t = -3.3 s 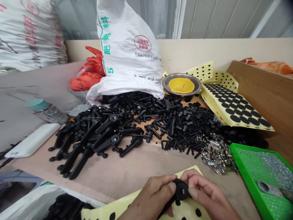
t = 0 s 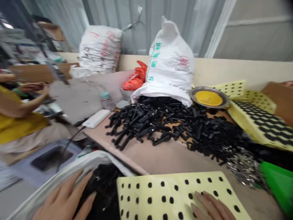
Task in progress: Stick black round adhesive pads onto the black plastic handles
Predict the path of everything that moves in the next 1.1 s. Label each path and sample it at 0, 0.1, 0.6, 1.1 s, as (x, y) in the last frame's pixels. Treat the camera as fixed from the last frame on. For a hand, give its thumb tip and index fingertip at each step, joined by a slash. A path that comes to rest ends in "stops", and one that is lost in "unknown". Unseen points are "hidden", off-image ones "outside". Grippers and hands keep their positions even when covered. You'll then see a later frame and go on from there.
used yellow backing sheet with small black dots: hidden hidden (220, 140) (264, 44)

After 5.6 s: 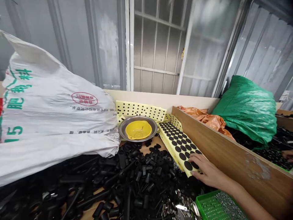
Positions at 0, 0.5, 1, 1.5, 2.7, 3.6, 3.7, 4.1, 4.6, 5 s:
yellow sheet of black round pads: (180, 144) (180, 144) (179, 142) (178, 140) (180, 141) (181, 203) (180, 212) outside outside outside
right hand: (193, 171)/(188, 164) (192, 170)/(188, 164) (190, 165)/(189, 162) (189, 164)/(188, 164) (190, 157)/(191, 161) unknown

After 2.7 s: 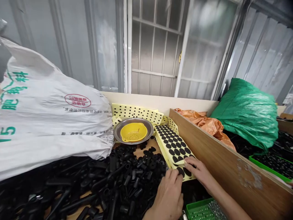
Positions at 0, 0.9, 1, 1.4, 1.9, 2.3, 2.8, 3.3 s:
yellow sheet of black round pads: (174, 144) (163, 218) outside outside outside outside hidden hidden
left hand: (180, 197)/(185, 178) outside outside outside outside unknown

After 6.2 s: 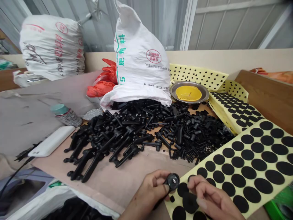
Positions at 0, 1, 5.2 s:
yellow sheet of black round pads: (238, 171) (238, 171) (220, 178)
black plastic handle: (169, 185) (175, 197) hidden
black round adhesive pad: (190, 202) (184, 195) hidden
left hand: (173, 188)/(174, 179) (174, 186)/(185, 201) (159, 194)/(164, 192)
right hand: (197, 198)/(201, 205) (189, 191)/(195, 198) (187, 219)/(183, 219)

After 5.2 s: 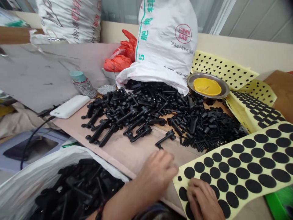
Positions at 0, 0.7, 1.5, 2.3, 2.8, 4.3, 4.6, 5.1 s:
yellow sheet of black round pads: (238, 168) (245, 167) (255, 164) stops
black plastic handle: (165, 139) (165, 139) (176, 150) (183, 169) (187, 169) (187, 170) stops
black round adhesive pad: (184, 194) (194, 186) (210, 176) (200, 173) (197, 173) (194, 174) stops
left hand: (171, 169)/(175, 170) (171, 188)/(179, 186) (171, 156)/(176, 154) (181, 176)/(191, 171) (183, 173)/(195, 175) (186, 172)/(195, 179) (192, 170)/(196, 177) (185, 174)/(195, 178)

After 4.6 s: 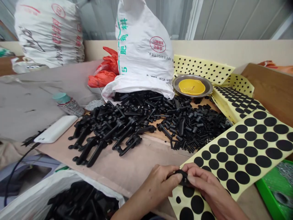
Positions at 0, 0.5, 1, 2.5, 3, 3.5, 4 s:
yellow sheet of black round pads: (237, 158) (237, 158) (237, 158) (237, 158) (237, 158) (237, 158) (230, 156)
black plastic handle: (176, 176) (177, 178) (176, 179) (173, 179) (168, 182) (155, 209) hidden
black round adhesive pad: (184, 178) (183, 179) (182, 181) (179, 182) (177, 182) (162, 210) hidden
left hand: (180, 175)/(185, 181) (175, 181)/(185, 183) (175, 179)/(185, 187) (177, 180)/(181, 186) (174, 183)/(178, 179) unknown
right hand: (188, 177)/(191, 184) (190, 178)/(194, 184) (188, 179)/(192, 186) (182, 179)/(188, 188) (193, 176)/(184, 174) (171, 204)/(160, 192) (186, 189)/(179, 187)

